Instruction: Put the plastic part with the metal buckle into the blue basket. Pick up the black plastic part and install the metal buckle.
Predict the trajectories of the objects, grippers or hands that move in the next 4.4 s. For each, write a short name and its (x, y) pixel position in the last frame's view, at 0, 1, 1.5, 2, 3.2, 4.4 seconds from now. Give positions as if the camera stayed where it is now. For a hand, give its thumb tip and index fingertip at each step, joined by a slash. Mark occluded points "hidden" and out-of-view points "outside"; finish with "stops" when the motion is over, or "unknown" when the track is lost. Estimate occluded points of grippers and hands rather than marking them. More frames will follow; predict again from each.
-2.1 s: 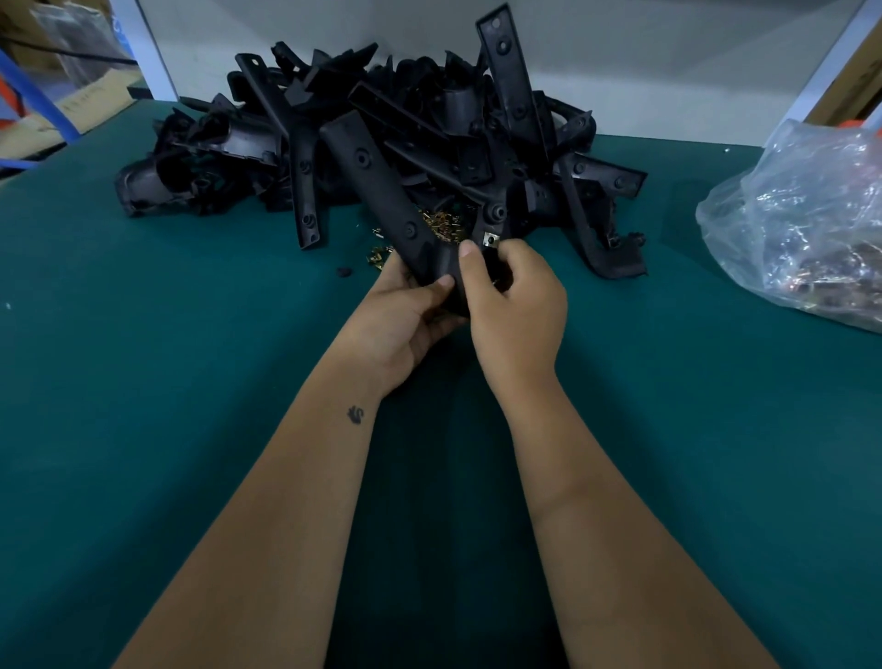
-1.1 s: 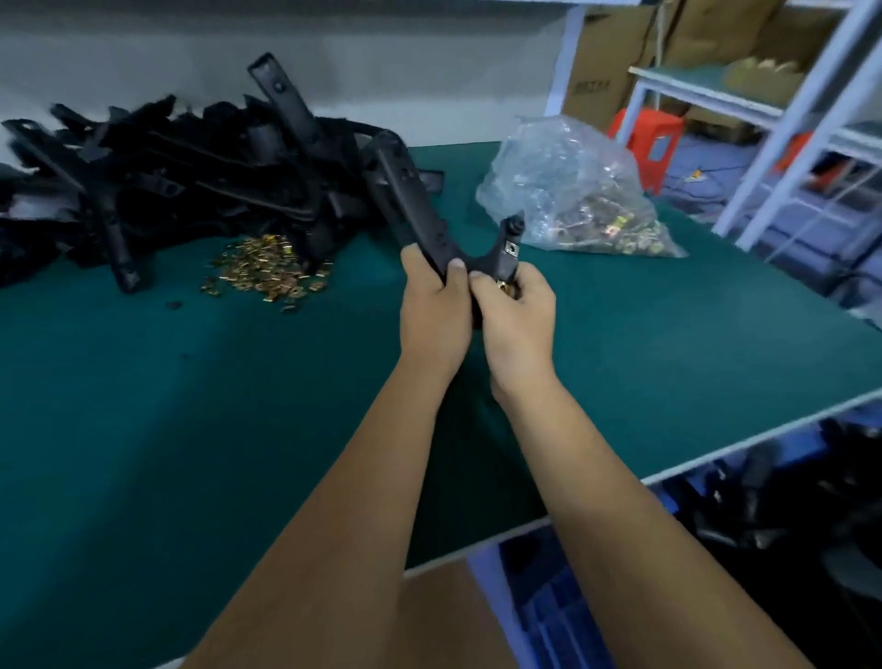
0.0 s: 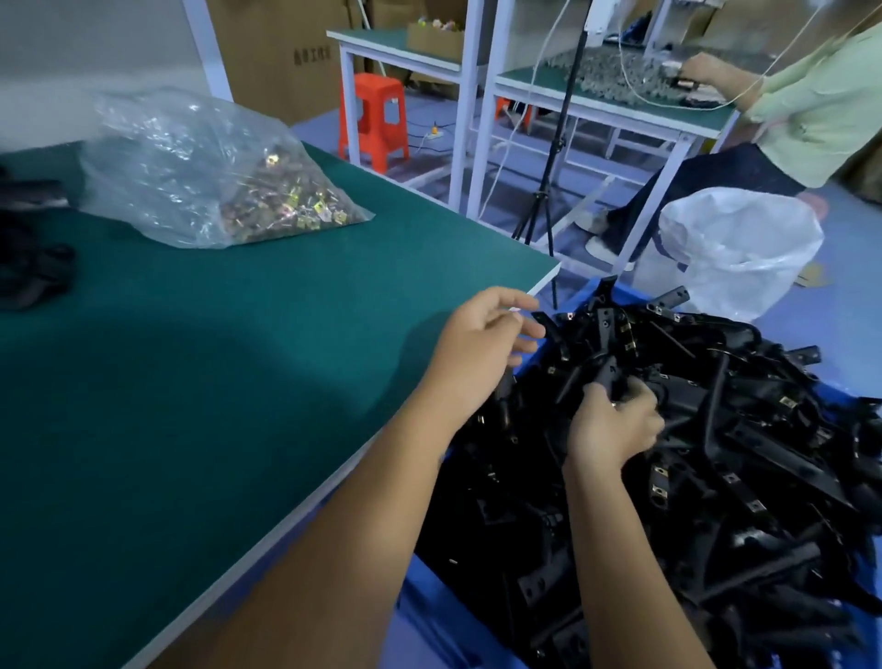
left hand: (507, 321)/(536, 311) outside outside outside outside outside
right hand: (596, 391)/(629, 380) outside (29, 288)/outside outside outside outside

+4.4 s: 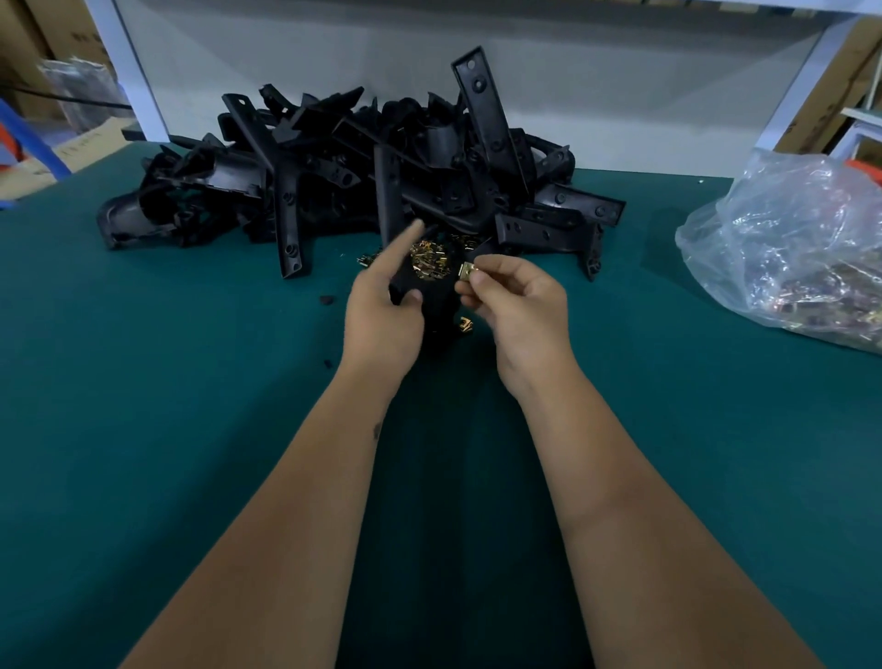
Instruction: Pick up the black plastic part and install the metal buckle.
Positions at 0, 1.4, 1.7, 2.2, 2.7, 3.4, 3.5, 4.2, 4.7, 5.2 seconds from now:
small brass metal buckle: (467, 270) (451, 285) (448, 281) (439, 280) (435, 276) (435, 280) (437, 280) (439, 280) (431, 268) (469, 263)
left hand: (411, 297)/(414, 209) (446, 282)/(447, 279) (437, 274)/(448, 276) (430, 269)/(447, 275) (425, 267)/(443, 278) (428, 267)/(445, 286) (429, 270)/(443, 291) (428, 269)/(444, 281) (422, 268)/(434, 268) (398, 255)/(402, 256)
right hand: (473, 278)/(473, 263) (460, 282)/(454, 275) (452, 286)/(442, 271) (445, 286)/(444, 272) (441, 285)/(436, 279) (449, 282)/(438, 275) (449, 282)/(438, 277) (452, 285)/(437, 276) (440, 277)/(436, 271) (480, 256)/(472, 267)

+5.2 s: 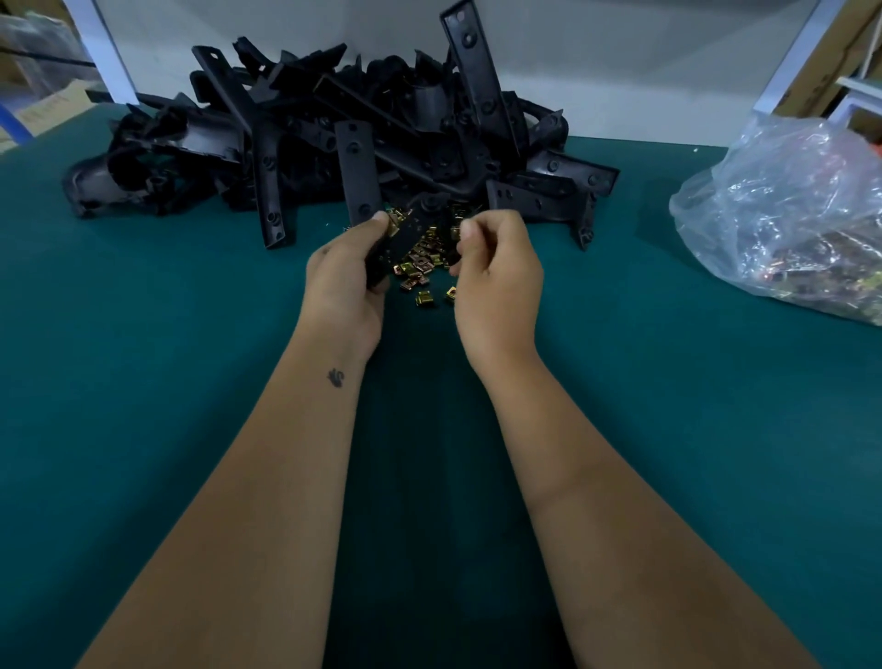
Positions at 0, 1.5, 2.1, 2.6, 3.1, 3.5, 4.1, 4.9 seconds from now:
black angled plastic part: (365, 204) (372, 212) (374, 214) (382, 215) (360, 216) (373, 212) (248, 232) (309, 224)
small brass metal buckle: (459, 229) (455, 224) (466, 226) (457, 234) (436, 224) (456, 226) (308, 184) (379, 196)
small brass metal buckle: hidden (393, 360) (393, 360) (393, 360) (393, 360) (382, 352) (365, 341) (403, 289)
left hand: (385, 222)/(390, 222) (443, 246)/(444, 228) (447, 249)/(439, 218) (455, 258)/(445, 218) (439, 250)/(428, 214) (444, 256)/(448, 224) (335, 200)/(327, 198) (395, 216)/(386, 207)
right hand: (471, 221)/(462, 234) (468, 217)/(453, 228) (452, 228)/(447, 228) (444, 237)/(439, 235) (425, 229)/(422, 226) (435, 216)/(434, 246) (354, 334)/(379, 322) (405, 308)/(402, 293)

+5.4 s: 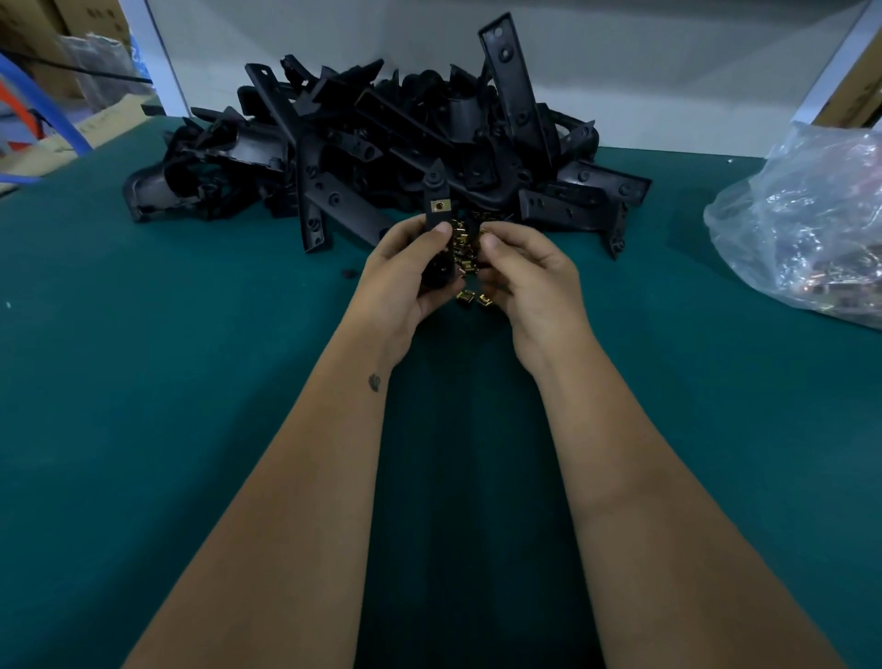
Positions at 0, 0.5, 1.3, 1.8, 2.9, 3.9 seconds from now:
black angled plastic part: (375, 228) (383, 235) (396, 230) (397, 231) (386, 237) (387, 246)
small brass metal buckle: (440, 206) (442, 205) (461, 211) (467, 210) (459, 215) (457, 206)
small brass metal buckle: (481, 237) (487, 235) (482, 248) (479, 255) (473, 257) (479, 245)
left hand: (446, 228)/(449, 227) (447, 254)/(457, 220) (463, 272)/(466, 217) (470, 273)/(465, 220) (463, 254)/(452, 219) (463, 245)/(451, 219)
right hand: (483, 243)/(481, 229) (492, 242)/(488, 230) (481, 250)/(488, 244) (474, 257)/(481, 253) (455, 256)/(456, 281) (459, 244)/(481, 234)

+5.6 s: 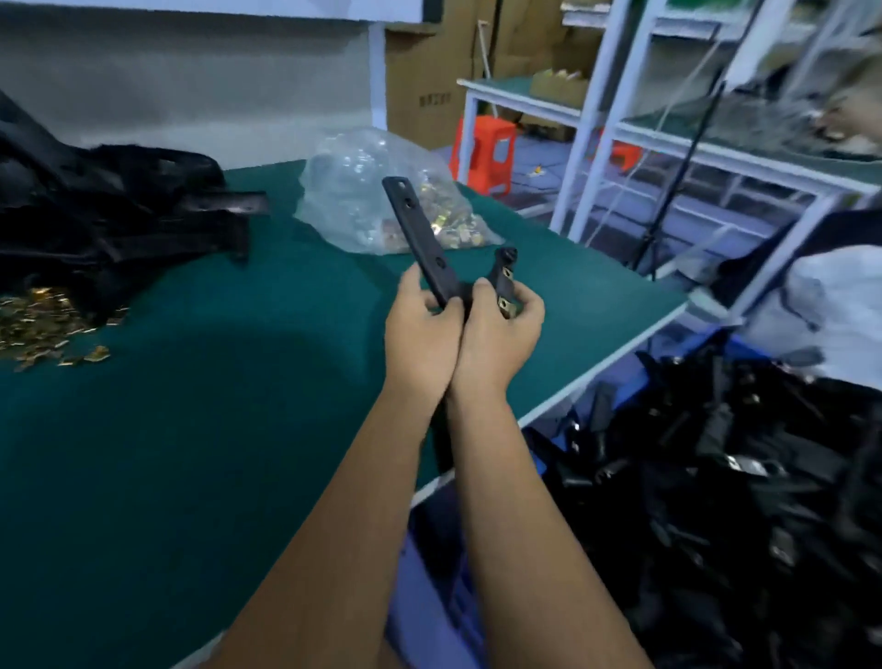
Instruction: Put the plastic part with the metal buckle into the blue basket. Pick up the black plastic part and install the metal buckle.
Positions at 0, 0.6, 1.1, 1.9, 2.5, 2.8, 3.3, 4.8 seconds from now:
black angled plastic part: (438, 269) (572, 349) (729, 443) hidden hidden hidden hidden hidden
black angled plastic part: (207, 234) (207, 234) (207, 234) (207, 234) (193, 215) outside (47, 271) outside
left hand: (457, 302)/(443, 266) (700, 422)/(724, 411) (416, 261)/(439, 272) outside/(5, 334) outside/(15, 326) outside outside outside

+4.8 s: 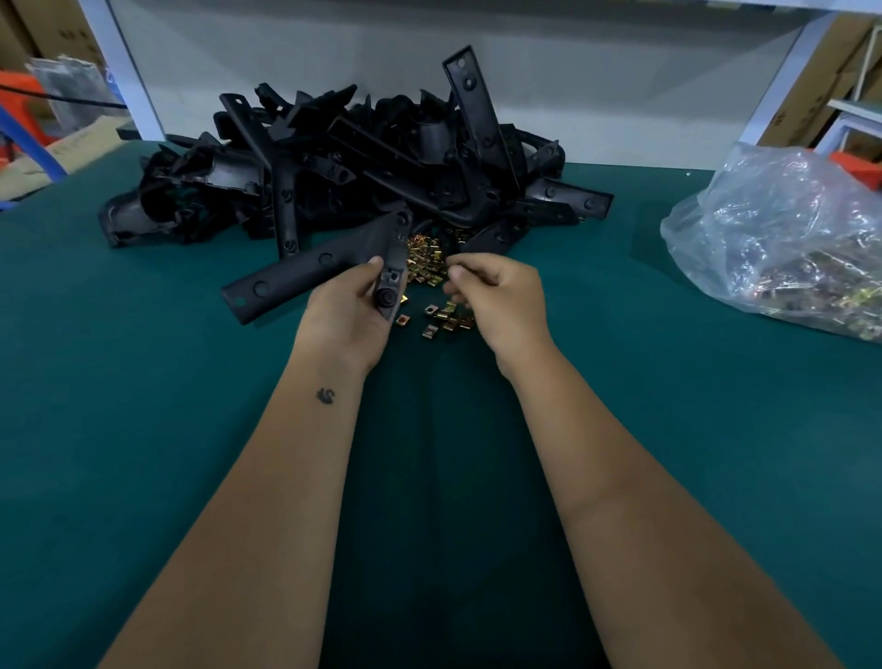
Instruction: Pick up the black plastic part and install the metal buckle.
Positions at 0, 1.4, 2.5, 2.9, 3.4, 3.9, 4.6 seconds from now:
black angled plastic part: (351, 252) (391, 259) (400, 244) (321, 247) (342, 242) (340, 243) (356, 251)
small brass metal buckle: (448, 269) (464, 248) (455, 244) (370, 226) (390, 222) (388, 223) (405, 219)
small brass metal buckle: hidden hidden hidden hidden hidden (447, 282) (447, 262)
left hand: (384, 262)/(391, 255) (428, 264)/(434, 260) (442, 263)/(433, 250) (363, 254)/(366, 249) (378, 251)/(377, 249) (375, 251)/(376, 251) (393, 261)/(391, 253)
right hand: (457, 271)/(445, 260) (464, 259)/(468, 246) (455, 253)/(464, 232) (445, 300)/(437, 294) (422, 318)/(422, 310) (453, 283)/(445, 269) (450, 270)/(452, 252)

